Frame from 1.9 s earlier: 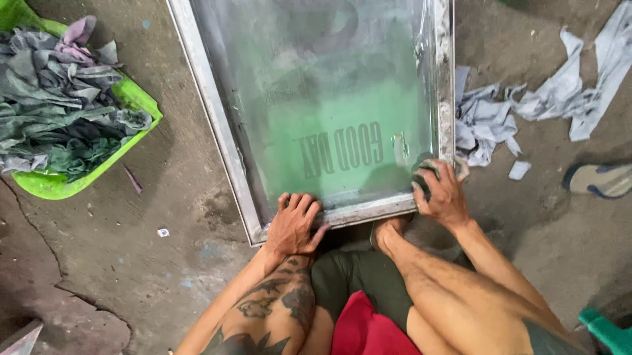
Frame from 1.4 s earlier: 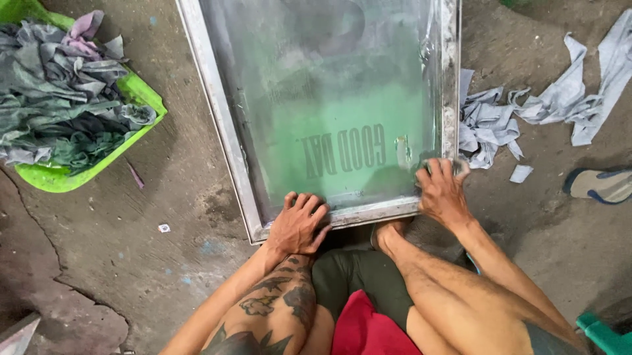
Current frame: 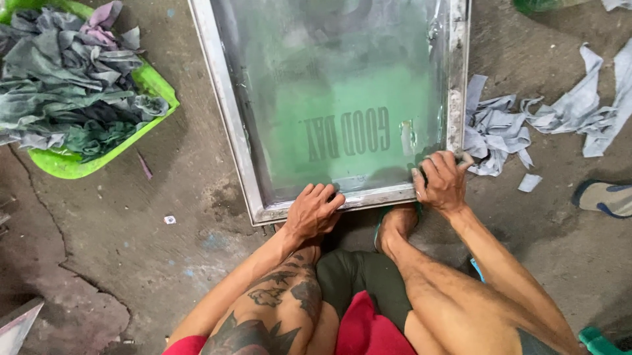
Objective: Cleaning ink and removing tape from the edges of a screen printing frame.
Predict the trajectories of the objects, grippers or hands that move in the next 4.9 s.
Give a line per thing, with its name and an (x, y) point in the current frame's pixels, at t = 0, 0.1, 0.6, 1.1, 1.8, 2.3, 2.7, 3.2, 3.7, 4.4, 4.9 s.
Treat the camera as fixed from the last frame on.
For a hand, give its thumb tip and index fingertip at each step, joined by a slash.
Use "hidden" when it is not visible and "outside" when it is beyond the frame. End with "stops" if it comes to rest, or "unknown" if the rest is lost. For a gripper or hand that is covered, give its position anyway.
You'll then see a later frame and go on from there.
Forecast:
green-stained clear tape strip: (420, 174) (420, 172) (415, 170) (412, 174) (408, 170) (408, 171) (394, 157) (396, 137) (420, 131) (413, 114) (387, 111)
left hand: (338, 209)/(335, 201) (338, 210)/(336, 200) (338, 209)/(335, 201) (352, 213)/(355, 176) (376, 209)/(385, 172) (373, 210)/(378, 164) (372, 211)/(380, 165) (397, 180)/(388, 146) (416, 147)/(402, 145) (404, 119)/(395, 125) (383, 117)/(362, 121)
right hand: (417, 167)/(424, 171) (415, 167)/(425, 173) (415, 168)/(424, 176) (409, 173)/(421, 177) (407, 172)/(411, 167) (404, 178)/(405, 169) (389, 170)/(390, 158) (398, 161)/(381, 136) (443, 149)/(464, 136) (453, 122)/(482, 105) (441, 130)/(470, 110)

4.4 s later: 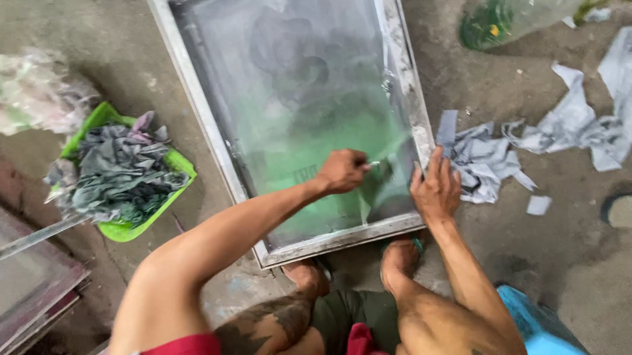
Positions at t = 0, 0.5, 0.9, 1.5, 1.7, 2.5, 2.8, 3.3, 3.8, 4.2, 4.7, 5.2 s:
green-stained clear tape strip: (375, 164) (346, 166) (362, 159) (259, 180) (301, 210) (356, 212) (369, 219) (243, 222) (206, 154) (255, 205) (227, 117) hidden
left hand: (370, 169)/(365, 173) (345, 172)/(330, 175) (392, 125)/(383, 118) (248, 179)/(242, 180) (271, 215)/(270, 213) (348, 251)/(348, 235) (268, 226)/(253, 221) (248, 231)/(238, 218) (239, 234)/(234, 218) (237, 234)/(235, 217) (242, 240)/(237, 223) (247, 264)/(244, 247)
right hand: (416, 165)/(438, 148) (406, 174)/(426, 155) (407, 172)/(429, 154) (415, 174)/(437, 157) (375, 209)/(382, 179) (351, 224)/(362, 210) (371, 223)/(375, 211) (244, 232)/(250, 226) (217, 170)/(208, 148) (258, 231)/(251, 232) (222, 141)/(243, 138) (234, 52)/(234, 61)

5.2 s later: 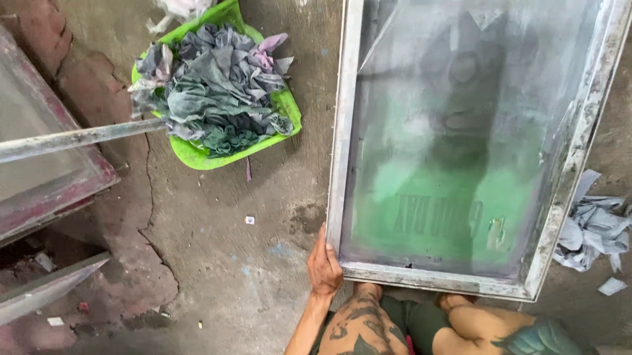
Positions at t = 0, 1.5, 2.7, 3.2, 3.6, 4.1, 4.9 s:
green-stained clear tape strip: hidden hidden (396, 254) (426, 268) (434, 266) (417, 267) hidden
left hand: (328, 250)/(325, 230) (351, 125)/(333, 102) (393, 256)/(377, 249) (418, 271)/(405, 258) (444, 288)/(422, 234) (412, 264)/(403, 250) unknown
right hand: (434, 20)/(432, 31) (516, 13)/(530, 6) (409, 256)/(406, 232) (428, 289)/(429, 266) (426, 264)/(430, 247) (428, 282)/(421, 252) (450, 205)/(444, 195)

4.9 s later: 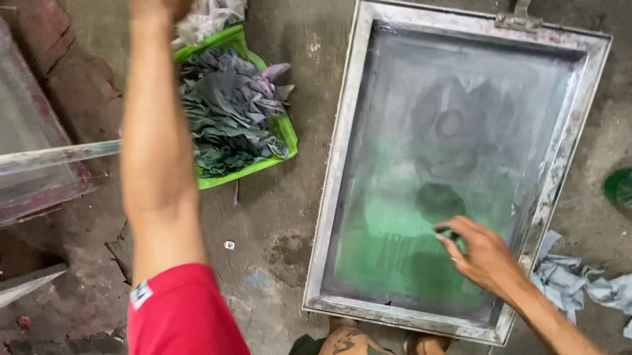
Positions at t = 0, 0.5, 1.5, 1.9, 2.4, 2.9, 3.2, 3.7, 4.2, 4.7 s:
small whitish tape scrap: hidden hidden (353, 166) (353, 166) (351, 164) (353, 159) (368, 211) (371, 146) (371, 124) (369, 119)
right hand: (438, 238)/(434, 228) (372, 175)/(362, 173) (366, 171)/(360, 170) (367, 171)/(354, 169) (363, 164)/(359, 168) (358, 165)/(363, 169) (379, 226)/(374, 222) (362, 180)/(370, 148) (363, 162)/(368, 127) (360, 163)/(367, 124)

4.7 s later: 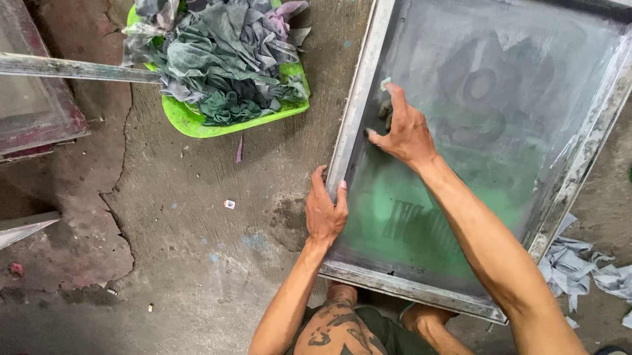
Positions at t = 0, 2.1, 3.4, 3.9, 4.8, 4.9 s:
small whitish tape scrap: (386, 85) hidden (376, 122) (379, 72) (387, 87) (385, 82)
left hand: (343, 184)/(326, 167) (349, 184)/(332, 164) (377, 119)/(373, 111) (378, 60)/(370, 54) (355, 64)/(355, 76) (360, 66)/(357, 73)

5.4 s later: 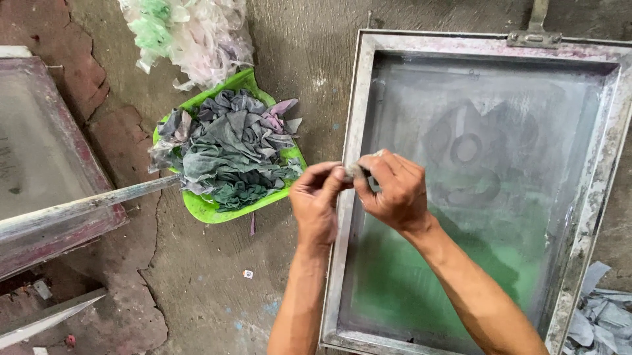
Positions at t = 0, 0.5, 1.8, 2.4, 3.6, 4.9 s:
small whitish tape scrap: (352, 172) (357, 181) (357, 191) (347, 192) (349, 202) (369, 226)
left hand: (342, 168)/(338, 162) (351, 178)/(348, 171) (354, 196)/(355, 175) (359, 193)/(353, 177) (339, 197)/(327, 187) (370, 223)/(376, 220)
right hand: (355, 164)/(358, 167) (364, 202)/(359, 203) (388, 221)/(373, 211) (407, 238)/(345, 181) (396, 240)/(334, 203) (425, 240)/(388, 248)

